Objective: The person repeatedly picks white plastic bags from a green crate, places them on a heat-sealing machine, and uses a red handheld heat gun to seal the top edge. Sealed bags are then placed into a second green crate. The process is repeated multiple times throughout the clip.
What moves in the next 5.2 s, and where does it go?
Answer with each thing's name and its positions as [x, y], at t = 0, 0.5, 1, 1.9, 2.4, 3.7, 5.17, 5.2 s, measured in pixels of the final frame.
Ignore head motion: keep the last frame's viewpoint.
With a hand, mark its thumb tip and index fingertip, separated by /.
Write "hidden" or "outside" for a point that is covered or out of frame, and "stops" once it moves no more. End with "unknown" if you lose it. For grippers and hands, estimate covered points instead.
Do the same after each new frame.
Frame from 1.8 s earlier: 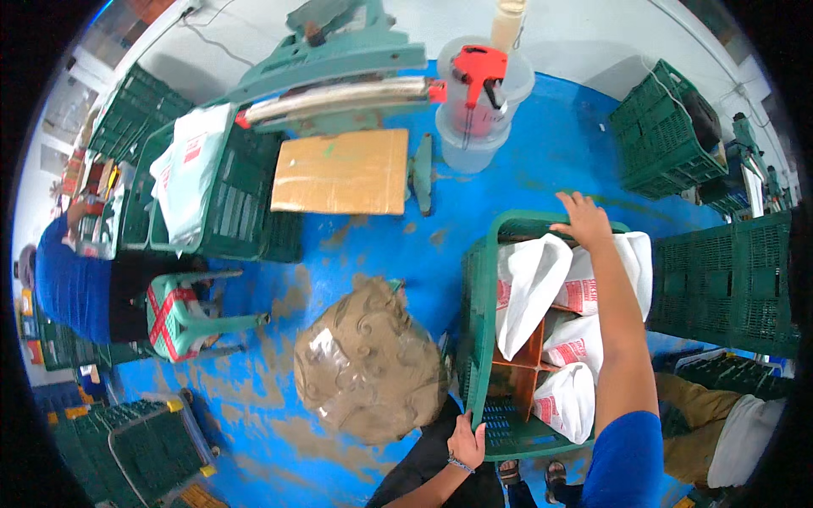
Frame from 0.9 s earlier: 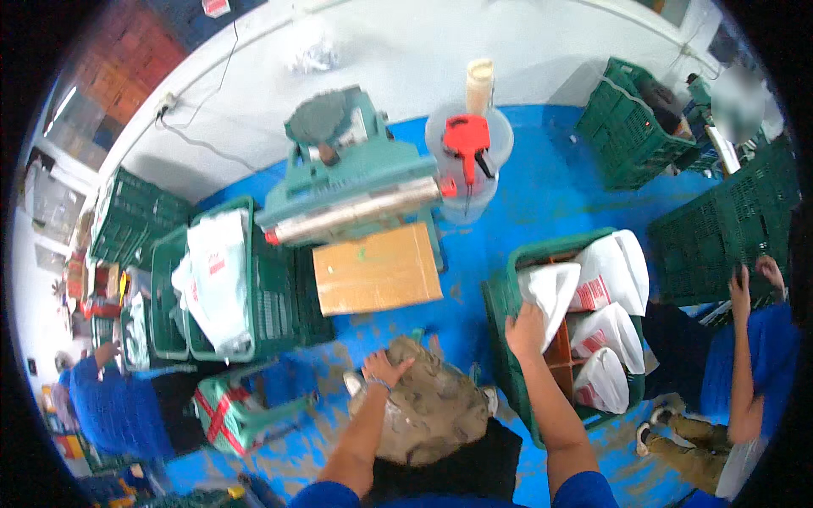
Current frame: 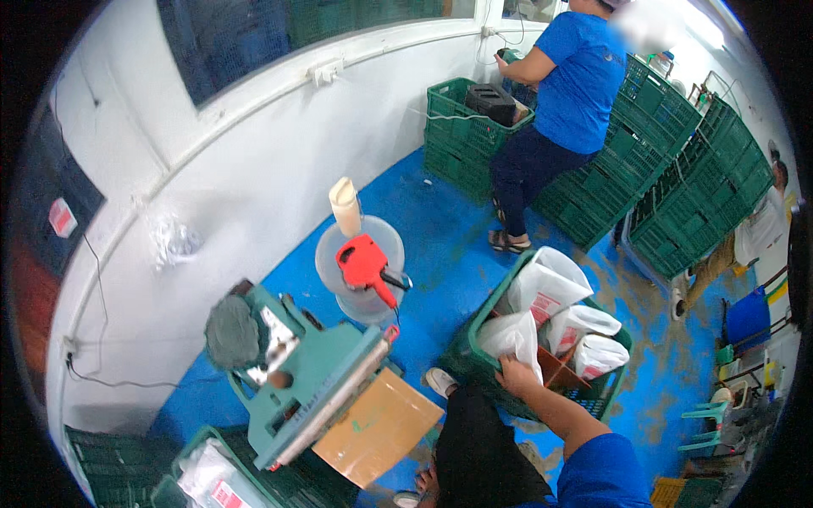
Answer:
white plastic bag with red label: [511, 340] [511, 340] [511, 340] [517, 348] [533, 341] [338, 478] [343, 461] [342, 464]
left hand: [450, 473]/[420, 457] [423, 431]/[406, 423] [382, 451]/[377, 450] [501, 345]/[508, 340] [493, 353]/[498, 353] outside [243, 497]/[242, 494] [235, 505]/[235, 502]
right hand: [498, 373]/[505, 361] [496, 388]/[499, 375] [493, 373]/[497, 360] [533, 363]/[540, 356] [571, 318]/[575, 314] [409, 429]/[401, 414] [412, 378]/[420, 360] [413, 376]/[421, 359]

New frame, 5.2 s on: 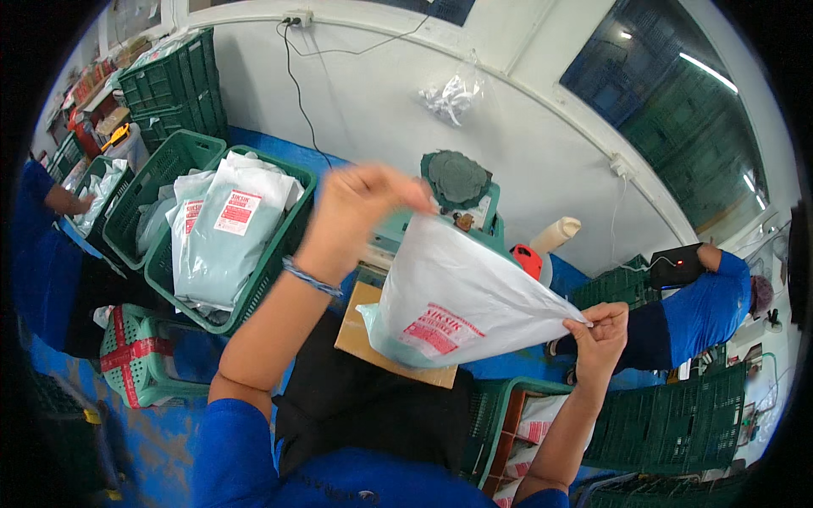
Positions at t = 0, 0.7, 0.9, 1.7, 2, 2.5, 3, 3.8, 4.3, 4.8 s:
white plastic bag with red label: [457, 300] [460, 297] [461, 289] [418, 329] [423, 325] [412, 323] [411, 322] [414, 328] [416, 313] [408, 319]
left hand: [416, 189]/[410, 190] [400, 271]/[404, 269] [396, 260]/[400, 265] [366, 313]/[363, 318] [368, 308]/[371, 313] [365, 278]/[364, 283] [366, 266]/[368, 272] [367, 312]/[370, 307] [368, 273]/[368, 267] [362, 283]/[362, 277]
right hand: [566, 319]/[592, 312] [506, 338]/[500, 329] [509, 341]/[499, 337] [463, 341]/[454, 350] [476, 341]/[469, 340] [472, 311]/[468, 315] [479, 301]/[475, 304] [467, 354]/[463, 352] [529, 315]/[529, 317] [506, 304]/[519, 298]

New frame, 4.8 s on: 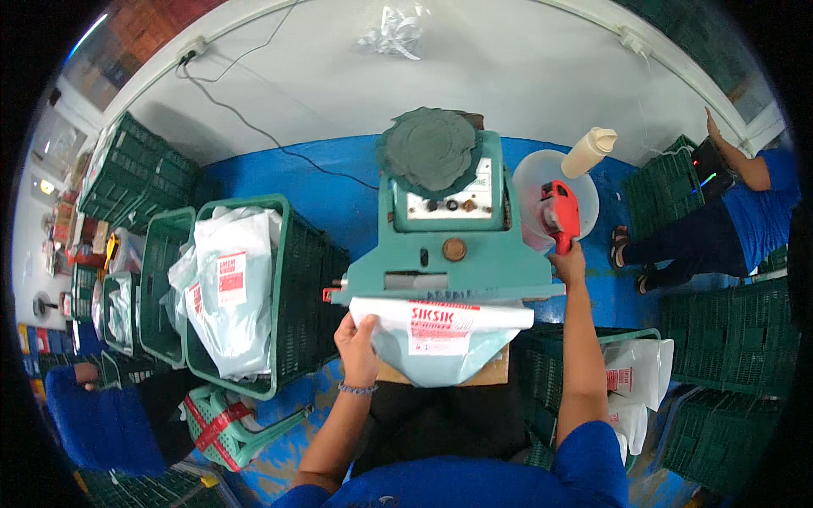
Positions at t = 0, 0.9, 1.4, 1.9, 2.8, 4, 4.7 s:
white plastic bag with red label: [436, 335] [450, 331] [457, 339] [445, 343] [447, 327] [443, 322] [442, 336]
red handheld gun tool: [560, 213] [500, 385] [608, 286] [566, 214] stops
left hand: [371, 317]/[370, 306] [410, 322]/[404, 308] [411, 342]/[397, 324] [430, 379]/[413, 345] [418, 361]/[411, 334] [424, 362]/[399, 328] [422, 373]/[410, 341]
right hand: [552, 255]/[566, 241] [491, 422]/[506, 407] [580, 324]/[584, 319] [565, 250]/[591, 239] [480, 358]/[501, 325] [481, 352]/[498, 327] [475, 363]/[499, 331]

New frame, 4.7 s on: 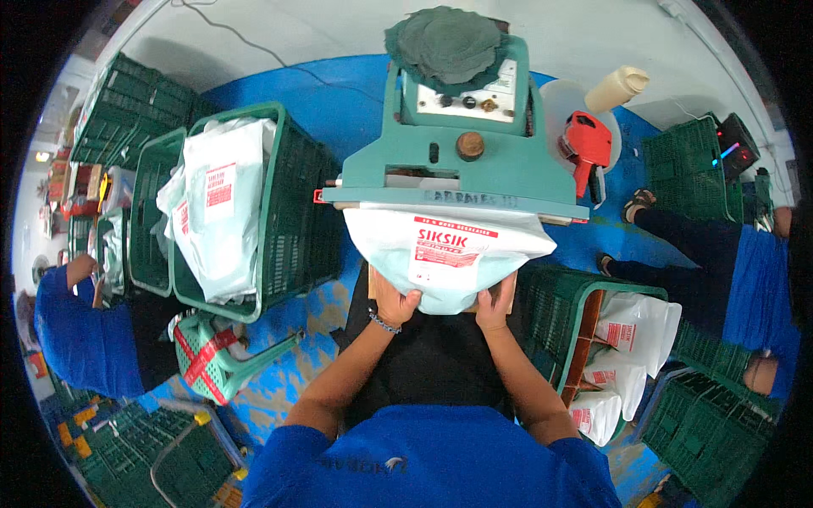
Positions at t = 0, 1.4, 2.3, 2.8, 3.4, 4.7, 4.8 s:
white plastic bag with red label: [445, 254] [433, 236] [437, 257] [478, 309] [124, 256] hidden hidden
left hand: [420, 293]/[409, 257] [420, 272]/[392, 241] [418, 294]/[395, 257] [400, 310]/[399, 302] [123, 273]/[120, 271] [344, 274]/[347, 258] [334, 280]/[337, 266]
right hand: [479, 288]/[507, 256] [516, 263]/[520, 243] [539, 265]/[538, 258] [582, 261]/[570, 239] [522, 265]/[524, 262] [623, 357]/[627, 358] [622, 357]/[626, 359]

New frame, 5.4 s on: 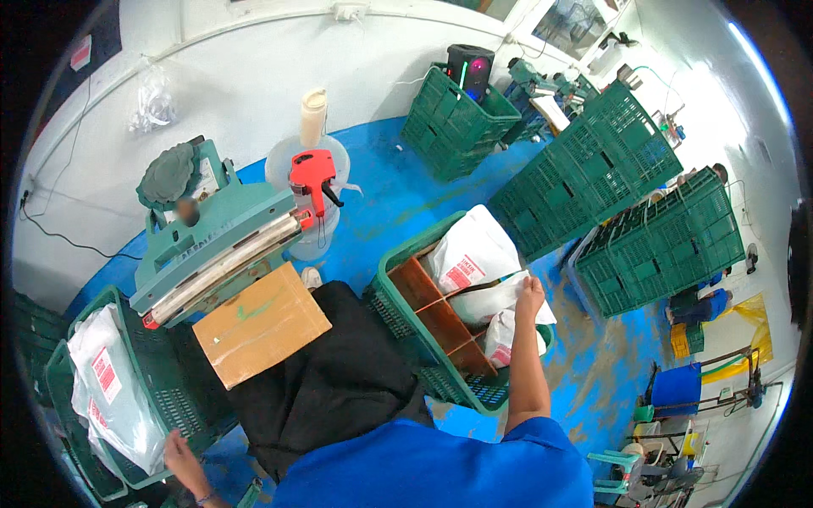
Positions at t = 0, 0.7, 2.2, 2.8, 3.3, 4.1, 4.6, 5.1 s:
white plastic bag with red label: [493, 300] [436, 243] [193, 341] [176, 297] [206, 296] [202, 286] [214, 303] [203, 296]
left hand: [178, 437]/[175, 430] [464, 219]/[453, 198] [98, 376]/[99, 359] [84, 314]/[96, 306] [105, 293]/[119, 292] [111, 270]/[115, 287] [115, 274]/[116, 289] [119, 274]/[118, 288]
right hand: [529, 276]/[525, 284] [499, 142]/[496, 142] [259, 297]/[228, 226] [280, 194]/[282, 179] [291, 191]/[310, 149] [294, 207]/[303, 201] [275, 201]/[280, 187] [295, 210]/[297, 201]

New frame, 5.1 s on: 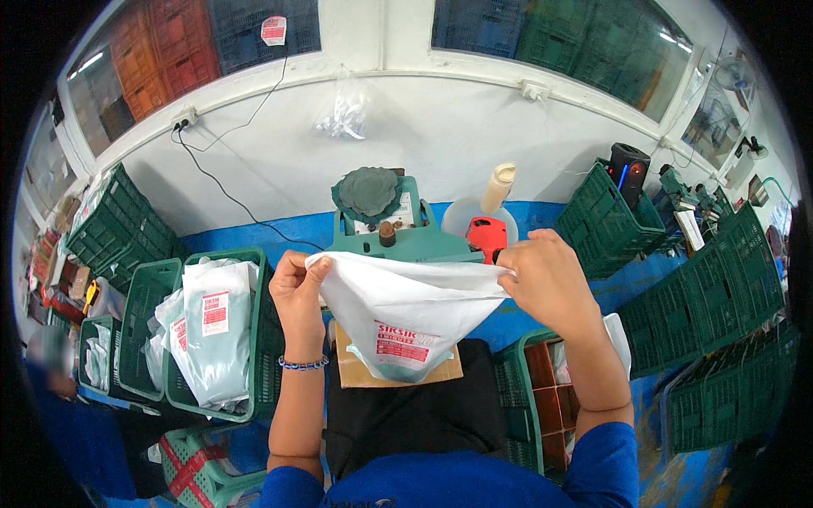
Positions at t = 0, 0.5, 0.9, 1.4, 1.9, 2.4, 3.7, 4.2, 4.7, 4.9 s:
white plastic bag with red label: [406, 312] [407, 309] [404, 308] [395, 302] [400, 299] [409, 288] [404, 325] [400, 311] [398, 333] [400, 331]
left hand: [325, 257]/[317, 267] [326, 256]/[319, 267] [321, 253]/[315, 265] [321, 252]/[314, 257] [340, 285]/[339, 272] [344, 289]/[346, 288] [353, 326]/[358, 325] [335, 283]/[339, 287] [336, 308]/[336, 306] [337, 301]/[339, 300]
right hand: [506, 278]/[509, 272] [511, 281]/[526, 256] [481, 312]/[495, 279] [487, 287]/[498, 263] [482, 302]/[475, 295] [491, 294]/[480, 292] [456, 316]/[452, 322] [459, 270]/[458, 277] [447, 290]/[448, 294] [449, 284]/[449, 289]

